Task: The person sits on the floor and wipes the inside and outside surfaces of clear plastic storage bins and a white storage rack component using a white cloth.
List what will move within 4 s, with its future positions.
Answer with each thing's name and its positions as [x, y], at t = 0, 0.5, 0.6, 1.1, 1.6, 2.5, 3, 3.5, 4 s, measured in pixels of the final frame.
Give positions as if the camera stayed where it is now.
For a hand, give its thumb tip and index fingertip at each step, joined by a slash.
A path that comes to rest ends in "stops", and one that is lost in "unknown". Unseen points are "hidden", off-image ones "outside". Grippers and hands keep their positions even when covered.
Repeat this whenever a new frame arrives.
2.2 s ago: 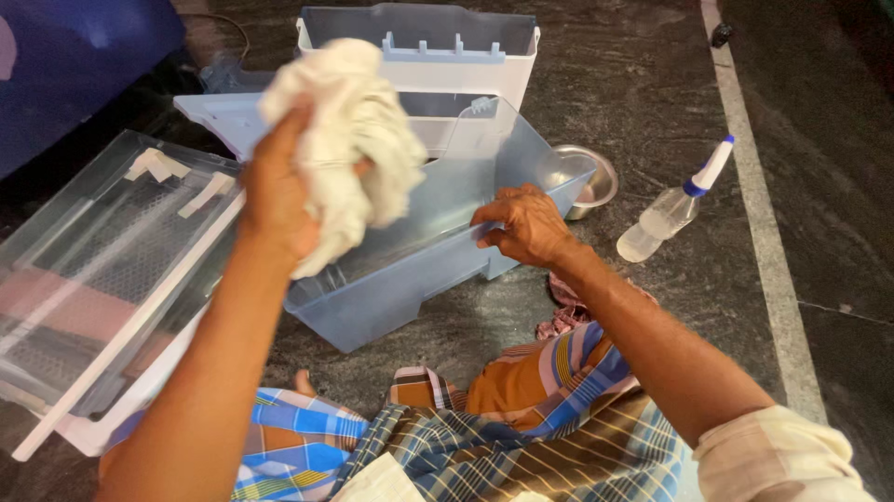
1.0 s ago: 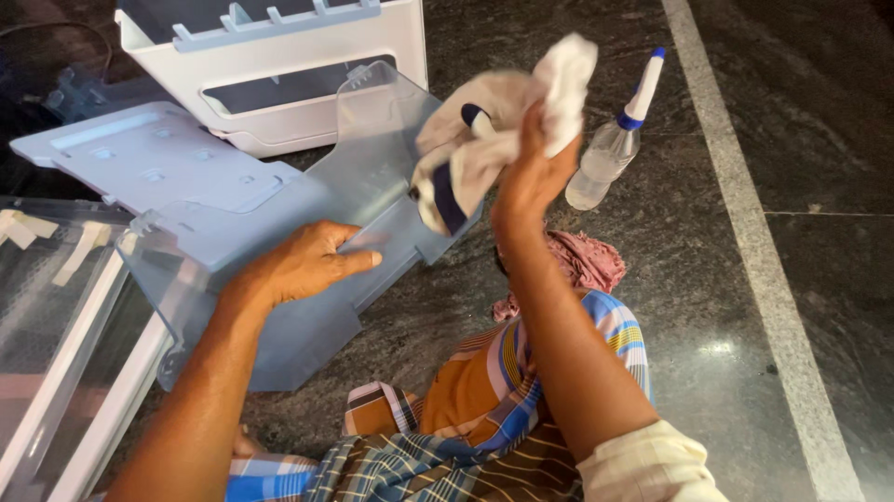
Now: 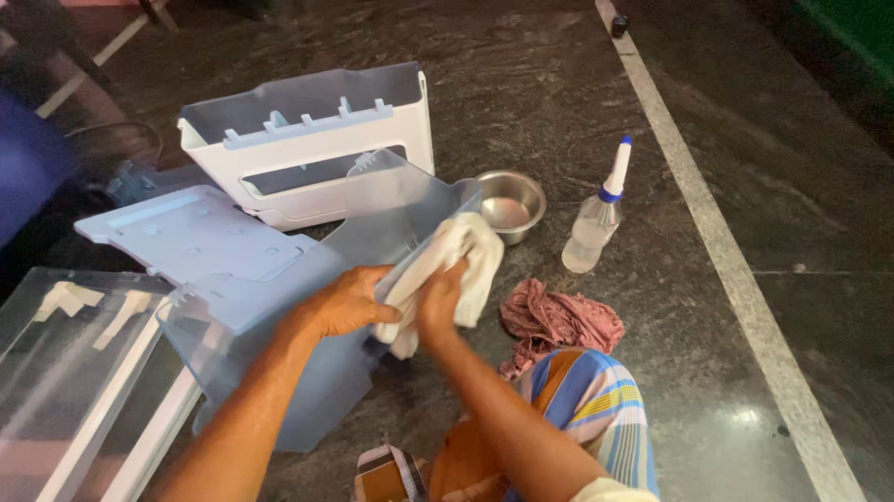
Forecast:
white cloth with dark trim: [450, 265] [474, 234] [459, 231] [462, 239] [457, 236] [400, 277] [389, 284] [423, 266] [404, 283]
translucent blue plastic bin: [321, 286] [306, 288] [307, 291] [307, 288] [320, 293] [311, 276] [319, 271] [325, 277] [361, 256]
left hand: [397, 313]/[412, 279] [381, 315]/[403, 270] [380, 316]/[405, 272] [385, 305]/[406, 265] [398, 263]/[401, 267] [387, 227]/[404, 263] [393, 258]/[403, 259] [335, 303]/[330, 325] [364, 268]/[349, 306]
right hand: [425, 266]/[439, 251] [454, 232]/[462, 212] [437, 246]/[446, 220] [460, 245]/[469, 228] [458, 229]/[464, 216] [389, 282]/[399, 259] [377, 302]/[384, 275] [398, 294]/[396, 267] [396, 302]/[392, 272]

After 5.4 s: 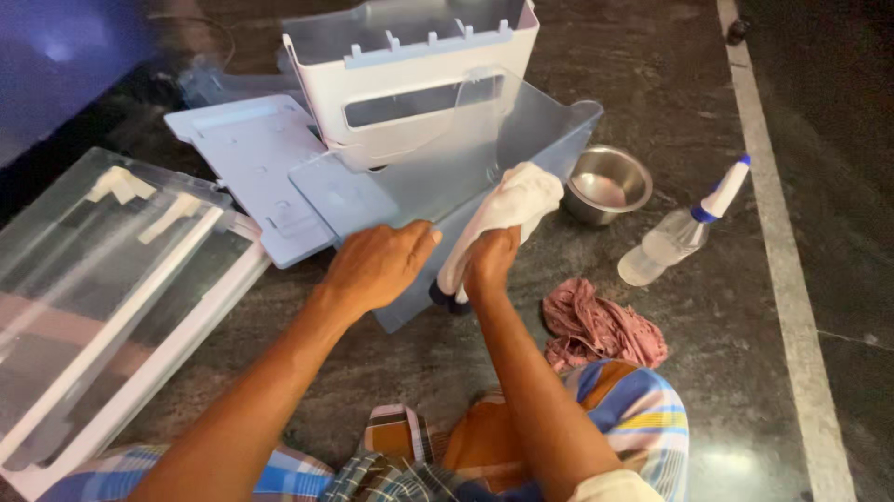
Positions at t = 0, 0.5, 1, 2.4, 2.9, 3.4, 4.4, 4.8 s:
white cloth with dark trim: [503, 212] [474, 231] [493, 195] [317, 278] [325, 274] [322, 274] [359, 327] [323, 284]
translucent blue plastic bin: [440, 188] [447, 206] [440, 203] [440, 209] [437, 203] [418, 205] [407, 215] [402, 210]
left hand: [434, 242]/[416, 258] [427, 223]/[383, 269] [421, 223]/[390, 268] [267, 266]/[268, 235] [319, 267]/[343, 257] [322, 277]/[340, 258] [332, 268]/[355, 265] [327, 266]/[349, 262]
right hand: [496, 233]/[497, 209] [435, 258]/[437, 230] [450, 230]/[455, 207] [359, 246]/[340, 206] [319, 261]/[356, 265] [290, 258]/[333, 257] [287, 270]/[337, 246] [283, 274]/[331, 261]

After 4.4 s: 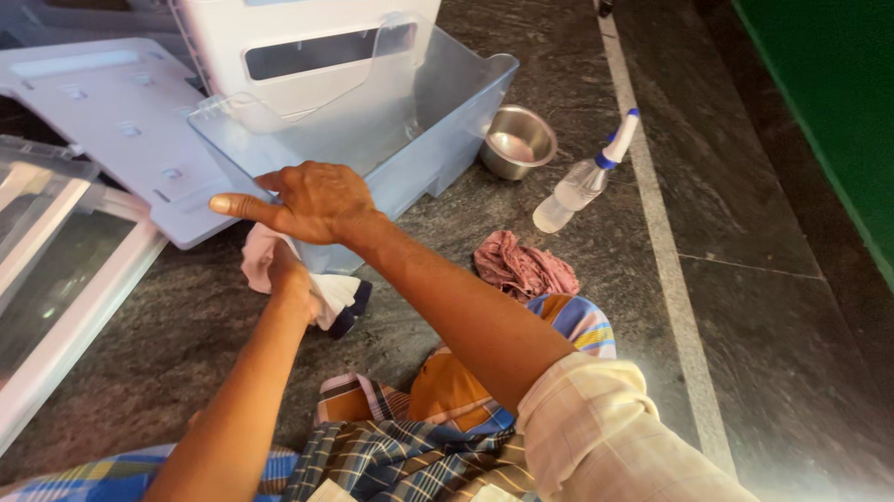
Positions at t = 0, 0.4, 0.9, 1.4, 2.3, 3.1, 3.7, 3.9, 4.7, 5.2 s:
white cloth with dark trim: [293, 279] [247, 231] [229, 213] [302, 284] [256, 238] [192, 174] [306, 266] [266, 196] [316, 292] [310, 290]
translucent blue plastic bin: [356, 146] [350, 140] [342, 129] [353, 129] [340, 122] [350, 142] [383, 167] [392, 169] [382, 168] [385, 155]
left hand: [256, 213]/[280, 211] [252, 210]/[274, 206] [241, 212]/[265, 201] [290, 251]/[292, 249] [252, 237]/[275, 223] [221, 187]/[217, 168] [270, 233]/[291, 226] [230, 205]/[254, 190] [299, 248]/[316, 252] [288, 236]/[303, 237]
right hand: [219, 208]/[266, 185] [214, 213]/[260, 202] [219, 229]/[251, 203] [224, 212]/[265, 188] [238, 213]/[253, 184] [304, 241]/[281, 201] [315, 264]/[313, 229] [321, 266]/[312, 225] [320, 276]/[301, 243] [317, 273]/[294, 241]

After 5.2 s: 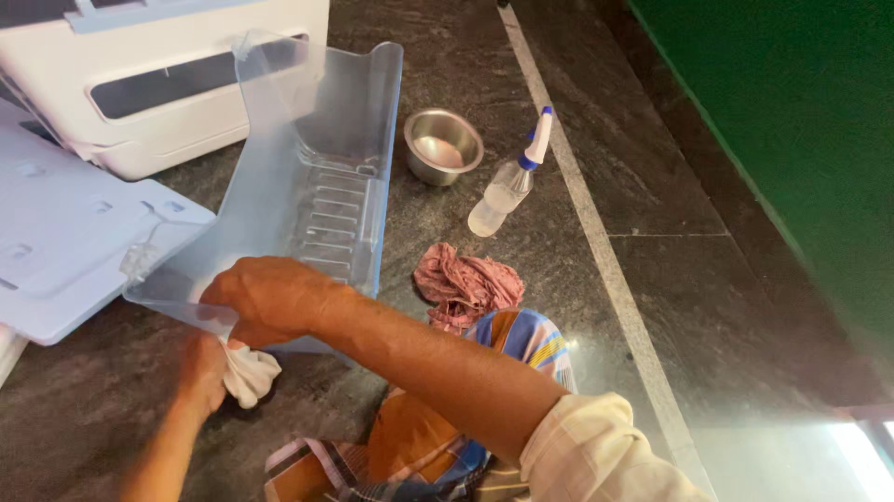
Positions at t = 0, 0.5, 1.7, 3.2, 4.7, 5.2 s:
white cloth with dark trim: [237, 351] [201, 280] [29, 197] [202, 299] [272, 270] [221, 329]
translucent blue plastic bin: [300, 195] [292, 195] [305, 195] [297, 221] stops
left hand: [200, 296]/[219, 291] [169, 292]/[191, 280] [1, 239]/[30, 204] [91, 240]/[66, 223] [92, 249]/[83, 191] [88, 258]/[72, 192]
right hand: [239, 344]/[204, 311] [235, 345]/[207, 315] [158, 354]/[132, 202] [244, 334]/[223, 333] [314, 272]/[304, 265] [232, 357]/[246, 341]

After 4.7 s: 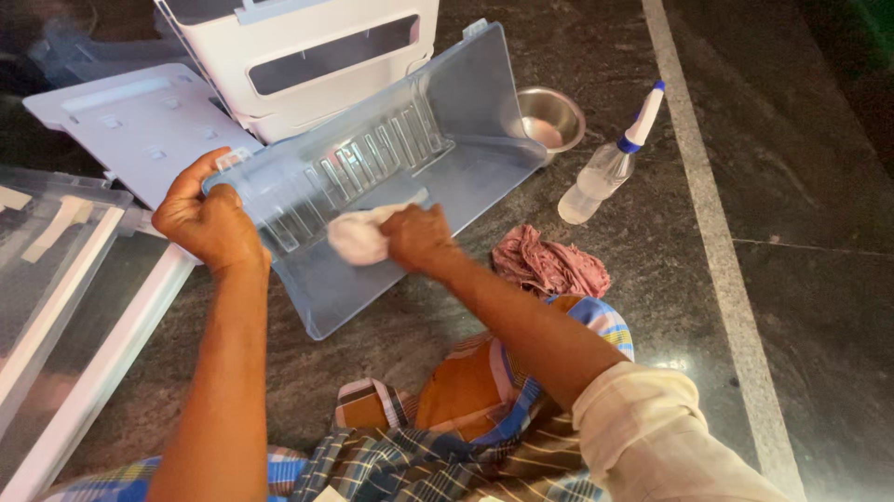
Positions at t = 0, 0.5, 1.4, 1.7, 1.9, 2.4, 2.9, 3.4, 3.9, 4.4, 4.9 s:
white cloth with dark trim: [363, 234] [317, 276] [380, 220] [376, 215] [378, 214] [383, 220] [350, 234] [359, 227] [304, 261] [373, 216] [429, 184]
translucent blue plastic bin: [377, 181] [378, 183] [368, 178] [363, 171] [358, 167] [348, 184] [364, 185] [365, 192] [365, 181] [373, 184] [380, 183]
left hand: [231, 197]/[228, 153] [229, 204]/[222, 154] [265, 159]/[269, 125] [300, 137]/[300, 113] [310, 128]/[295, 93] [309, 121]/[301, 110] [331, 122]/[317, 118] [335, 124]/[319, 121] [316, 124]/[319, 121] [329, 120]/[332, 120] [331, 119]/[333, 121]
right hand: [397, 240]/[390, 234] [321, 300]/[336, 290] [419, 241]/[395, 220] [413, 238]/[393, 217] [411, 242]/[396, 218] [389, 248]/[403, 218] [361, 252]/[352, 247] [366, 258]/[349, 257] [350, 264]/[334, 260] [388, 248]/[379, 238] [406, 218]/[403, 204]

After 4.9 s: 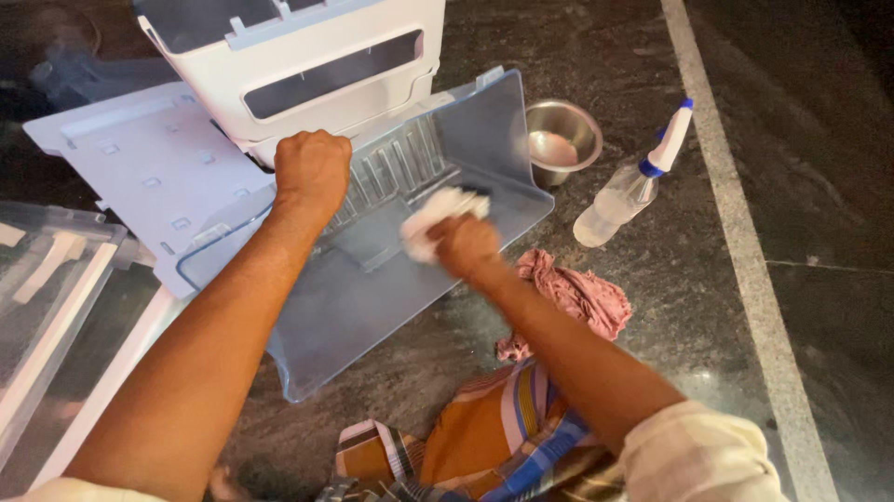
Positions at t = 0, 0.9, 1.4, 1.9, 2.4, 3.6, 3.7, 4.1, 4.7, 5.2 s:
white cloth with dark trim: [437, 219] [475, 182] [422, 186] [417, 197] [360, 233] [332, 269] [376, 205] [359, 238] [371, 211] [382, 188]
translucent blue plastic bin: [384, 223] [379, 225] [379, 232] [376, 228] [391, 225] [407, 235] [408, 236] [407, 235] [414, 234] [396, 238]
left hand: [331, 159]/[333, 160] [329, 164]/[331, 166] [333, 163]/[334, 165] [331, 163]/[325, 161] [339, 158]/[340, 161] [357, 166]/[358, 168] [354, 165]/[356, 166] [355, 162]/[357, 165] [366, 160]/[366, 161] [356, 164]/[355, 166]
right hand: [413, 256]/[411, 240] [457, 202]/[472, 186] [405, 207]/[411, 191] [419, 203]/[420, 194] [381, 244]/[378, 237] [350, 254]/[347, 249] [373, 221]/[373, 217] [348, 277]/[343, 274] [345, 226]/[356, 220] [381, 245]/[372, 215]

